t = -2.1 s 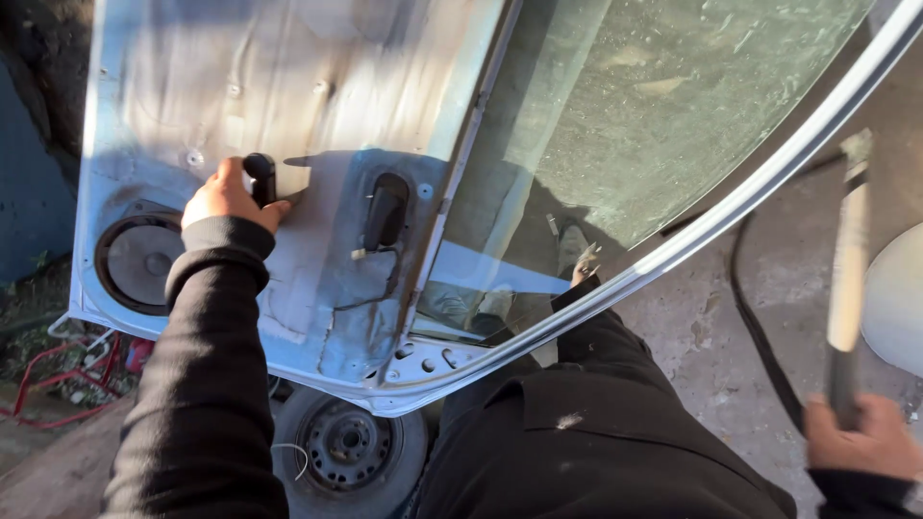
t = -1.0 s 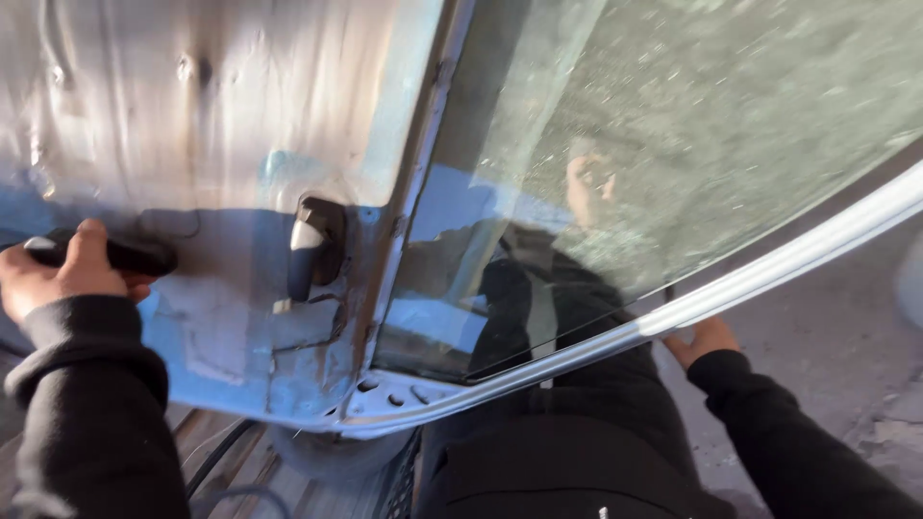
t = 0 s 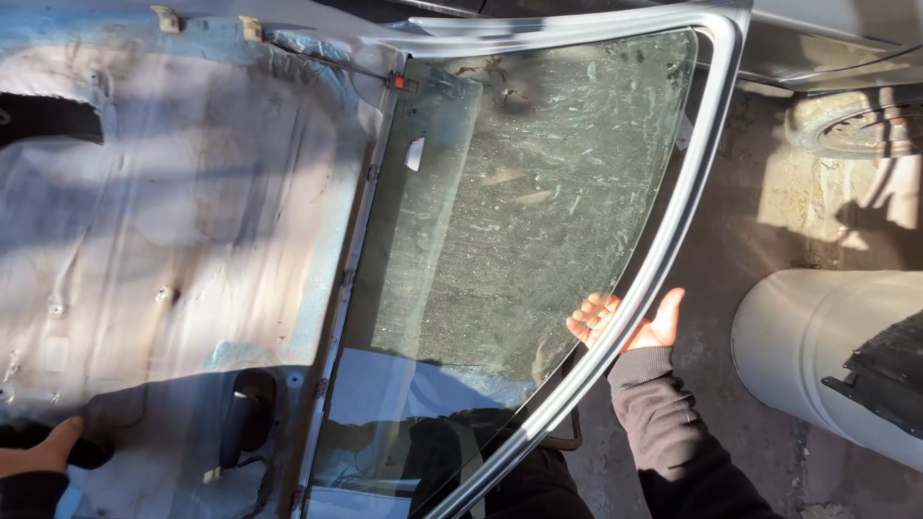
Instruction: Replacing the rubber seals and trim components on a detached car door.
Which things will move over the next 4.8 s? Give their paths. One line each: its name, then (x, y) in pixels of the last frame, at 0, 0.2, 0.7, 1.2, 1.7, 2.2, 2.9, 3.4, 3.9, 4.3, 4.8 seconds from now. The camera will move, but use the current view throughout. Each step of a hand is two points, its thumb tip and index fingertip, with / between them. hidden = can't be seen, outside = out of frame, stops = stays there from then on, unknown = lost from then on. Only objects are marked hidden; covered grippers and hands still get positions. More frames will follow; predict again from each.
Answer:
black window crank handle: (58, 441) (55, 440) (59, 438) (118, 402) (128, 422) (137, 440) (97, 441) (73, 460) (78, 451) (71, 449) (99, 396)
car door window glass: (498, 245) (498, 245) (498, 245) (501, 258) (491, 255) (487, 252) (477, 253) (466, 256) (462, 258) (471, 265) (472, 267)
left hand: (73, 411)/(34, 425) (67, 416)/(24, 450) (80, 419)/outside (130, 424)/(108, 395) (157, 450)/(179, 425) (147, 414)/(127, 476) (98, 454)/(103, 436) (67, 436)/outside (86, 418)/(98, 439) (100, 417)/(79, 470) (124, 427)/(79, 404)
right hand: (686, 293)/(599, 300) (648, 292)/(596, 300) (651, 289)/(593, 299) (653, 289)/(592, 302) (651, 287)/(583, 300) (649, 289)/(578, 298) (664, 297)/(560, 299) (665, 291)/(558, 293) (662, 296)/(677, 281) (596, 233)/(565, 253) (613, 233)/(561, 251)

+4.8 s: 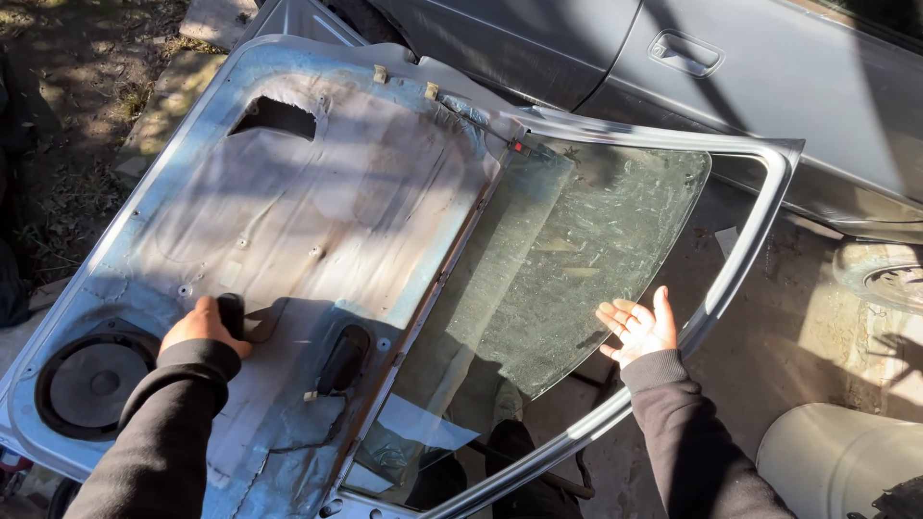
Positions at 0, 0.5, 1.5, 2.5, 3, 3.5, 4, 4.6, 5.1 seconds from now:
black window crank handle: (231, 317) (236, 361) (209, 364) hidden hidden (213, 331) (233, 373) (233, 326) (218, 386)
car door window glass: (541, 296) (534, 292) (524, 288) (522, 264) (510, 274) (510, 272) (503, 265) (503, 250) (489, 246)
left hand: (239, 347)/(215, 319) (254, 408)/(267, 389) (180, 380)/(207, 355) (281, 337)/(286, 329) unknown
right hand: (669, 290)/(619, 299) (665, 288)/(599, 296) (645, 294)/(585, 302) (631, 280)/(564, 292) (586, 276)/(554, 285) (548, 286)/(543, 281) (538, 275)/(517, 279) (516, 264)/(498, 276) (498, 253)/(476, 272)

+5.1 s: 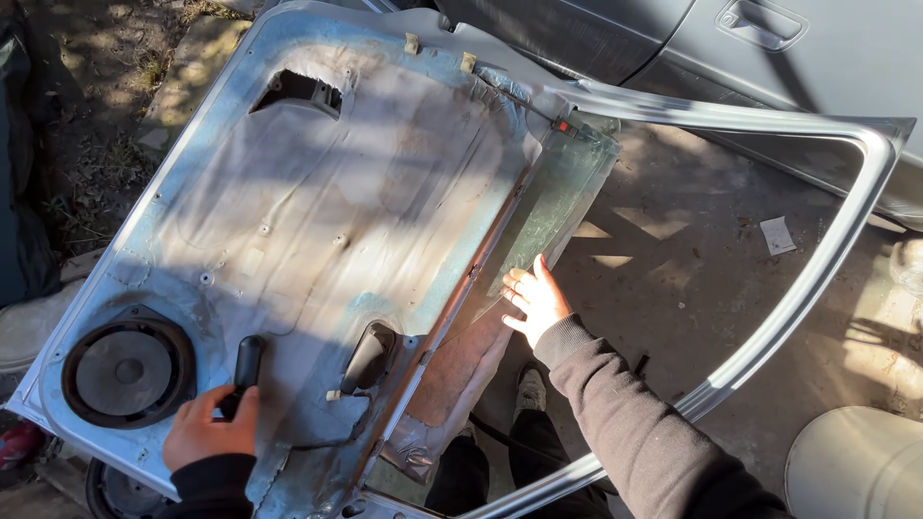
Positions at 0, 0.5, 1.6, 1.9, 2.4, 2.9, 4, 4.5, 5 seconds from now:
black window crank handle: (244, 375) (246, 305) (245, 374) (248, 368) (246, 366) (224, 353) (250, 301) (248, 302) (242, 318)
car door window glass: (531, 238) (532, 229) (501, 262) (491, 264) (490, 262) hidden hidden hidden hidden
left hand: (253, 391)/(227, 389) (266, 298)/(232, 284) (248, 409)/(224, 393) (259, 391)/(225, 385) (246, 384)/(221, 389) (205, 368)/(214, 336) (261, 307)/(245, 285) (273, 324)/(234, 284) (263, 385)/(196, 352)
right hand: (541, 247)/(513, 264) (533, 243)/(507, 265) (532, 234)/(488, 262) (569, 191)/(528, 213) (583, 187)/(530, 205) (576, 188)/(526, 209) (565, 174)/(529, 209) (564, 165)/(527, 205) (572, 173)/(520, 209)

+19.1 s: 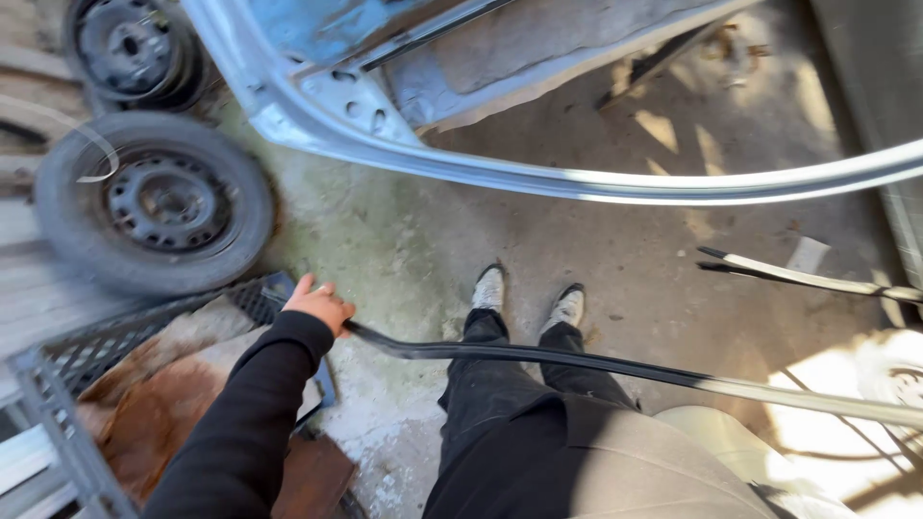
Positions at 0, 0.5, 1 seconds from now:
long black rubber window seal: (692, 379) (718, 365) (910, 445)
left hand: (348, 337)/(346, 316) (349, 322)/(348, 297) (335, 303)/(339, 277)

